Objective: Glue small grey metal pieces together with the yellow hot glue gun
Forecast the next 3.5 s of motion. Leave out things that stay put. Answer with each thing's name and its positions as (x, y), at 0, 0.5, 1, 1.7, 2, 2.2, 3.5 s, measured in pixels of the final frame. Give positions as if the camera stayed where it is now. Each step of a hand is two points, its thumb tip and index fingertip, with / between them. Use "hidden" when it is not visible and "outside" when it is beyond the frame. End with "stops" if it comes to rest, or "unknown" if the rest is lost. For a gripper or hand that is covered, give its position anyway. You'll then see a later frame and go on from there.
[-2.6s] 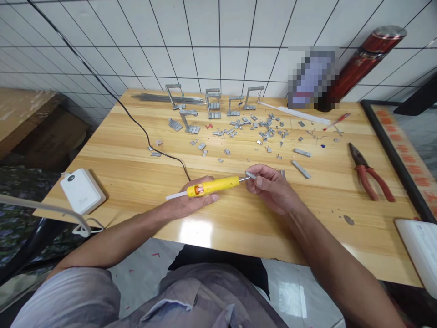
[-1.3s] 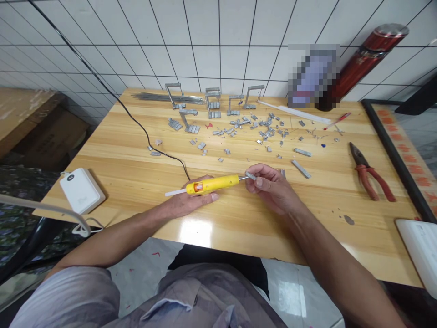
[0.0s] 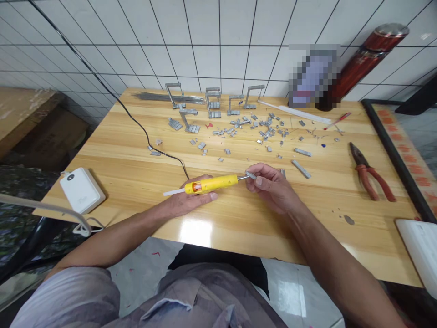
yellow hot glue gun: (212, 184) (213, 186) (212, 184) (118, 139) (132, 146) (132, 146) (134, 130)
left hand: (219, 195)/(209, 193) (219, 197)/(209, 195) (218, 196)/(210, 194) (135, 145)/(135, 151) (145, 153)/(140, 156) (144, 153)/(140, 156) (139, 145)/(133, 142)
right hand: (254, 180)/(248, 175) (253, 180)/(248, 175) (258, 174)/(252, 168) (254, 176)/(252, 167) (253, 178)/(251, 168) (253, 178)/(251, 168) (246, 183)/(244, 175)

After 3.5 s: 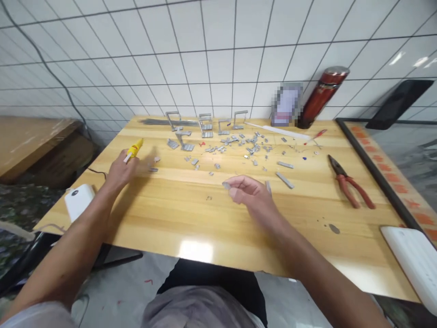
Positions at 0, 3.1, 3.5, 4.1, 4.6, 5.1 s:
yellow hot glue gun: (135, 150) (135, 148) (147, 153) (140, 155) stops
small grey metal piece: (227, 186) (243, 192) (240, 190) (232, 197) (215, 192) (212, 193)
left hand: (139, 163)/(133, 160) (133, 155)/(133, 149) (141, 160)/(141, 153) (128, 145)/(130, 144) (198, 191)/(207, 190) (206, 183)/(202, 188)
right hand: (225, 191)/(225, 185) (243, 194)/(242, 192) (240, 191)/(240, 190) (235, 199)/(231, 195) (215, 194)/(211, 189) (214, 196)/(210, 192)

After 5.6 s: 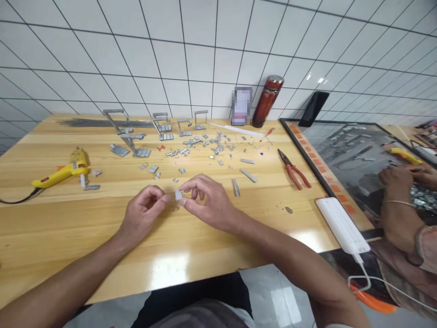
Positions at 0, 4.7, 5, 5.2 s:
small grey metal piece: (179, 194) (196, 190) stops
black smartphone: (313, 108) hidden hidden (285, 125)
left hand: (168, 198)/(160, 203) (163, 203)/(152, 224) (164, 196)/(155, 217) (168, 192)/(158, 212)

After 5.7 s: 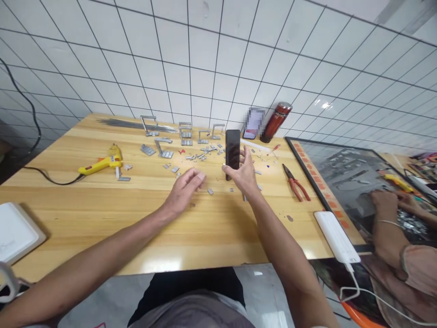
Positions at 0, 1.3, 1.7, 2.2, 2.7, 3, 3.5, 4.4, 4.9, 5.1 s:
black smartphone: (233, 153) (210, 168) (210, 168) (211, 169) (213, 172) stops
left hand: (205, 174)/(203, 181) (197, 167)/(214, 166) (198, 168)/(213, 167) (199, 168)/(214, 167) (200, 170)/(215, 169) (200, 171)/(217, 170) (200, 170)/(216, 170) (200, 171)/(218, 172) stops
right hand: (221, 165)/(242, 143) (212, 172)/(212, 160) (205, 179)/(209, 165) (212, 169)/(211, 166) (205, 183)/(212, 168) (210, 177)/(213, 168) (206, 186)/(211, 168) (222, 168)/(210, 167) (222, 170)/(214, 170) (222, 170)/(215, 169)

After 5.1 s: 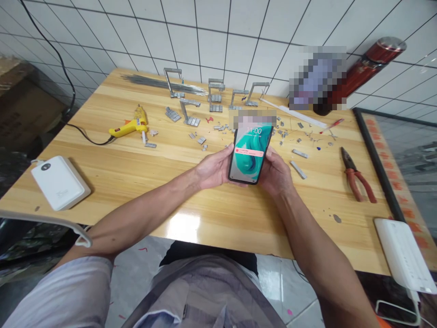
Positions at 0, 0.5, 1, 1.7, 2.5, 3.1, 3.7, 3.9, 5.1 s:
left hand: (232, 147)/(254, 150) (232, 145)/(253, 149) (232, 144)/(253, 147) stops
right hand: (264, 148)/(251, 145) (262, 148)/(255, 144) (237, 163)/(246, 145) (257, 152)/(253, 142) (247, 159)/(249, 142) (245, 162)/(248, 144) (237, 167)/(247, 141) (245, 162)/(247, 144) (248, 163)/(249, 144)

